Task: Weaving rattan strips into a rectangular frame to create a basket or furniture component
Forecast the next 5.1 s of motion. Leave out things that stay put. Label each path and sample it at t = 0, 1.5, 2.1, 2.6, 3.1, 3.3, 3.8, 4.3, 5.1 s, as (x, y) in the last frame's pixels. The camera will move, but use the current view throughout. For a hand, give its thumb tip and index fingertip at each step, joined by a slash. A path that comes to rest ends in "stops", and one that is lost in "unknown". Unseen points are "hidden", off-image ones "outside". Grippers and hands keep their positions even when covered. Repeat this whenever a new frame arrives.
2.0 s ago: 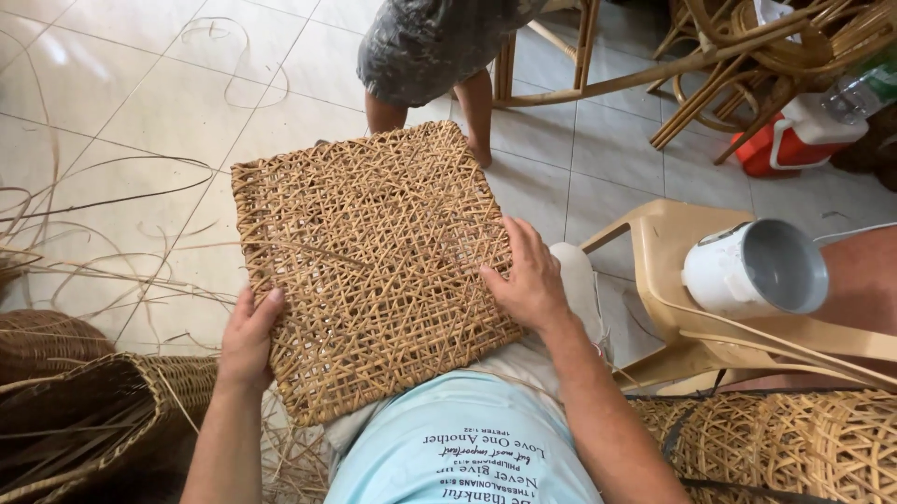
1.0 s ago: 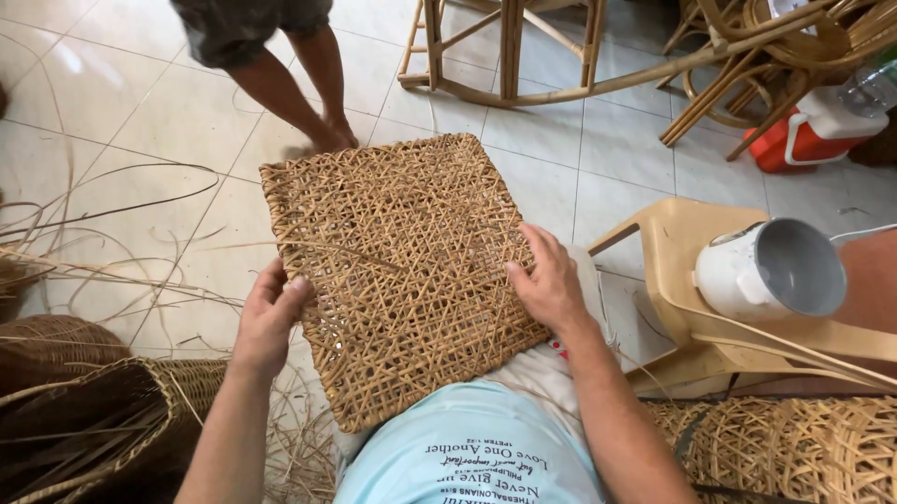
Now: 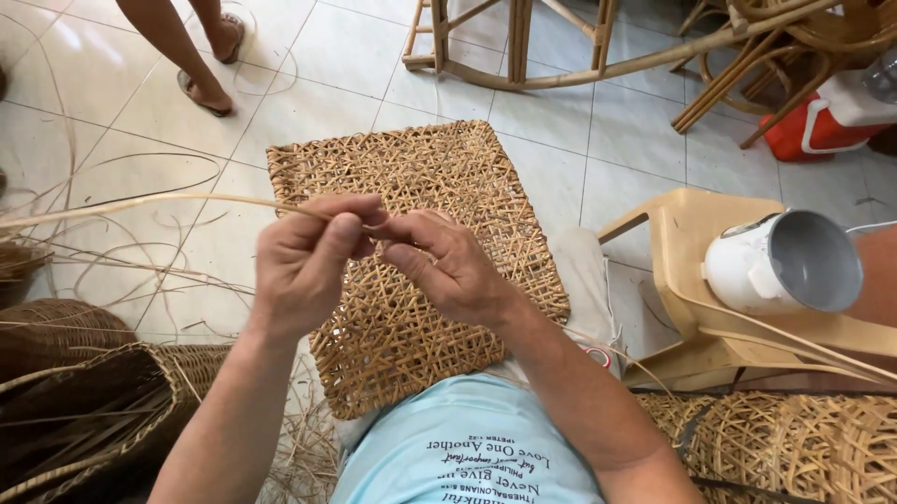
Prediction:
long thin rattan strip: (238, 200) (459, 298) (570, 324) (556, 328) (542, 333) (540, 334) (541, 333) (540, 322) (552, 288)
left hand: (350, 225)/(371, 205) (415, 321)/(424, 322) (408, 373)/(409, 387) (403, 374)/(421, 373) (384, 387)/(404, 371) (392, 388)/(405, 378) (398, 392)/(410, 386) (394, 380)/(411, 373) (326, 329)/(315, 289)
right hand: (393, 256)/(370, 236) (438, 323)/(422, 296) (440, 380)/(423, 371) (442, 379)/(427, 378) (451, 371)/(438, 366) (449, 371)/(435, 369) (455, 372)/(439, 366) (455, 365)/(440, 358) (465, 314)/(451, 308)

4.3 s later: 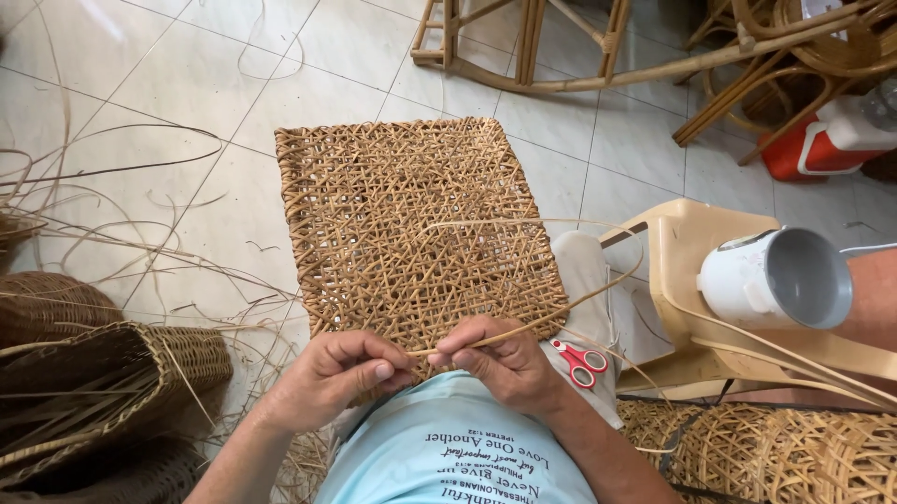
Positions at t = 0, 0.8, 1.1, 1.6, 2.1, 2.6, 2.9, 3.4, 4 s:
long thin rattan strip: (540, 321) (551, 287) (544, 229) (511, 97) (478, 52) (468, 186) (498, 268) (532, 271) (535, 273)
left hand: (392, 371)/(409, 364) (327, 315)/(317, 274) (344, 308)/(286, 252) (347, 316)/(295, 254) stops
right hand: (455, 358)/(441, 350) (468, 308)/(454, 301) (456, 249)/(442, 254) (416, 203)/(410, 220) (396, 194)/(399, 213) (390, 224)/(400, 240) (400, 261)/(399, 274) (427, 264)/(419, 256) (440, 265)/(432, 258)

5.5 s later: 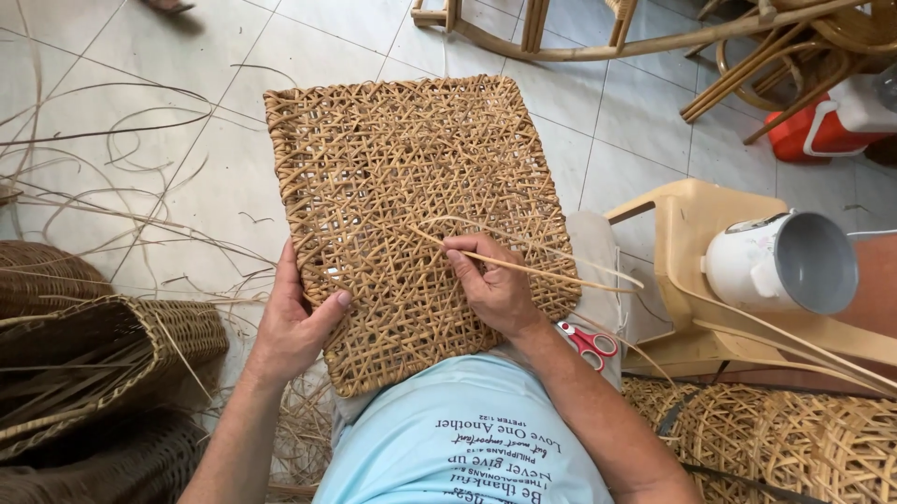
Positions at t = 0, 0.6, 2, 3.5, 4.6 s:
long thin rattan strip: (549, 274) (548, 263) (550, 270) (551, 249) (536, 302)
left hand: (342, 303)/(293, 237) (344, 299)/(296, 234) (386, 232)/(388, 222) (394, 250)/(400, 239) (390, 285)/(402, 255)

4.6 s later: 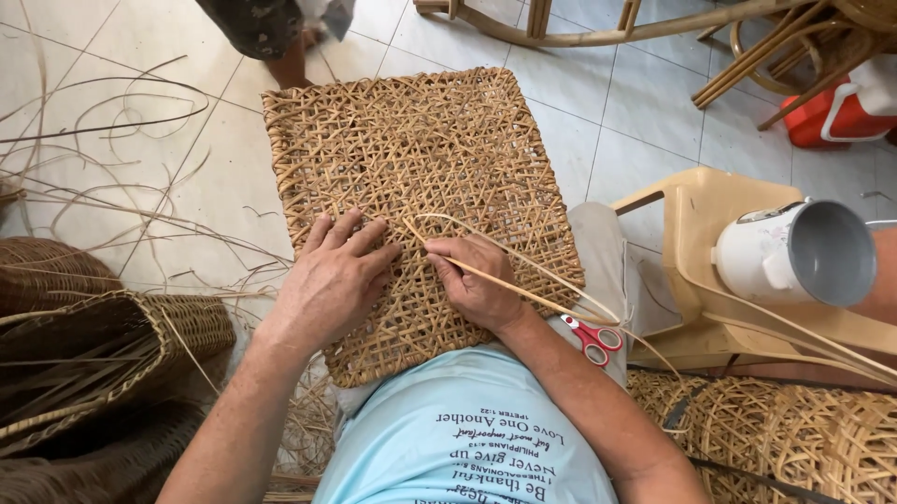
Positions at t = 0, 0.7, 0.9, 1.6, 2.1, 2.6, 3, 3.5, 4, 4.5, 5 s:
long thin rattan strip: (533, 297) (532, 282) (534, 282) (535, 278) (500, 279) (481, 261) (469, 251) (471, 202) (370, 184) (237, 187) (214, 103)
left hand: (387, 279)/(399, 250) (387, 283)/(397, 251) (380, 275)/(393, 243) (395, 204)/(385, 202) (340, 176)/(325, 176) (302, 178)/(332, 131) (374, 207)/(368, 193) (376, 203)/(377, 196) (305, 150)/(300, 150) (141, 115)/(116, 102) (369, 197)/(357, 185)
right hand: (430, 251)/(421, 246) (437, 248)/(424, 243) (437, 248)/(426, 243) (438, 246)/(427, 239) (431, 244)/(425, 229) (428, 241)/(434, 222) (420, 242)/(432, 180) (406, 250)/(409, 216) (405, 238)/(419, 226) stops

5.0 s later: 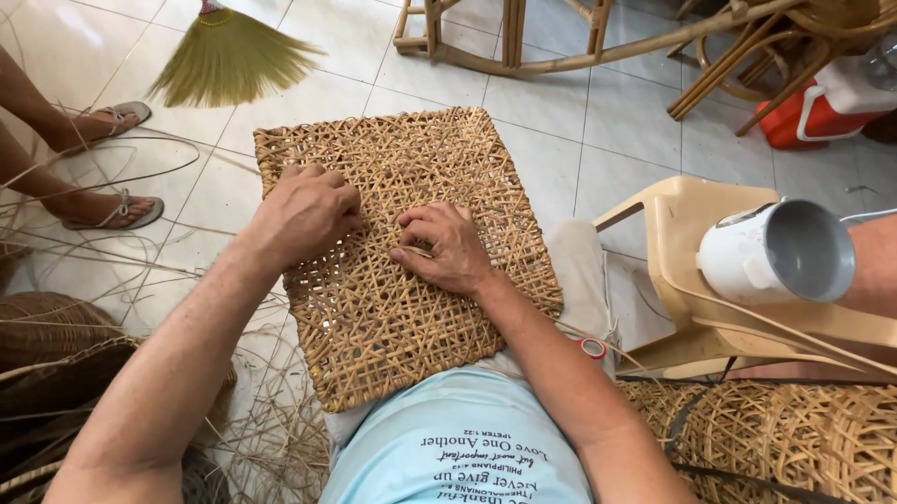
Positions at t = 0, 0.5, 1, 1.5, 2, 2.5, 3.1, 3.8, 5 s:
long thin rattan strip: (210, 148) (155, 153) (168, 201) (168, 198) (171, 205) (171, 207) (169, 212) (169, 223) (179, 226)
left hand: (356, 225)/(345, 215) (301, 198)/(293, 195) (352, 218)/(339, 216) (338, 212)/(327, 210) (333, 210)/(323, 215) (331, 209)/(319, 214) (335, 208)/(324, 212) (331, 206)/(314, 211) (322, 213)/(308, 221)
right hand: (391, 256)/(405, 251) (393, 254)/(405, 249) (400, 255)/(403, 248) (394, 253)/(400, 246) (395, 253)/(399, 247) (395, 251)/(400, 245) (404, 236)/(400, 239) (397, 246)/(396, 237) (397, 249)/(397, 243)

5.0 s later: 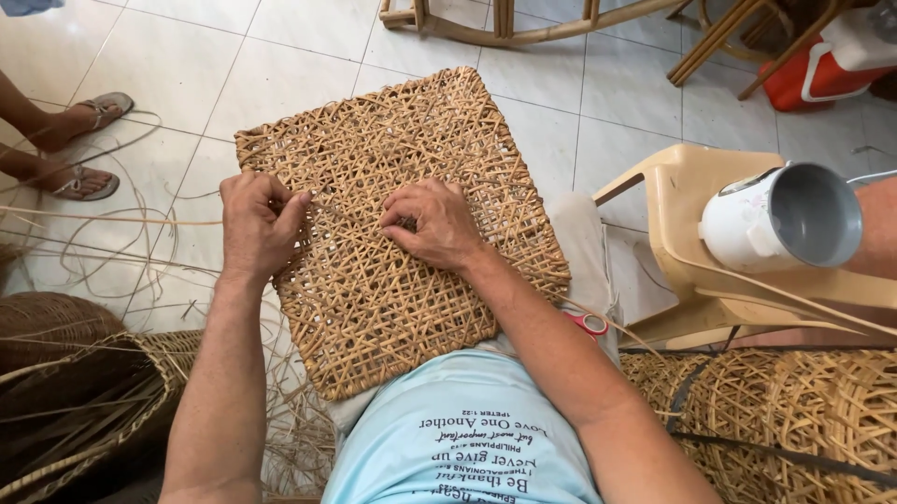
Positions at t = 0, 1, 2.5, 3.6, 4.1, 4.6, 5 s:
long thin rattan strip: (154, 221) (163, 217) (167, 209) stops
right hand: (384, 234)/(384, 227) (424, 231)/(406, 234) (431, 220)/(407, 220) (407, 223)/(393, 221) (402, 228)/(390, 223) (411, 222)/(397, 221) (421, 217)/(401, 223)

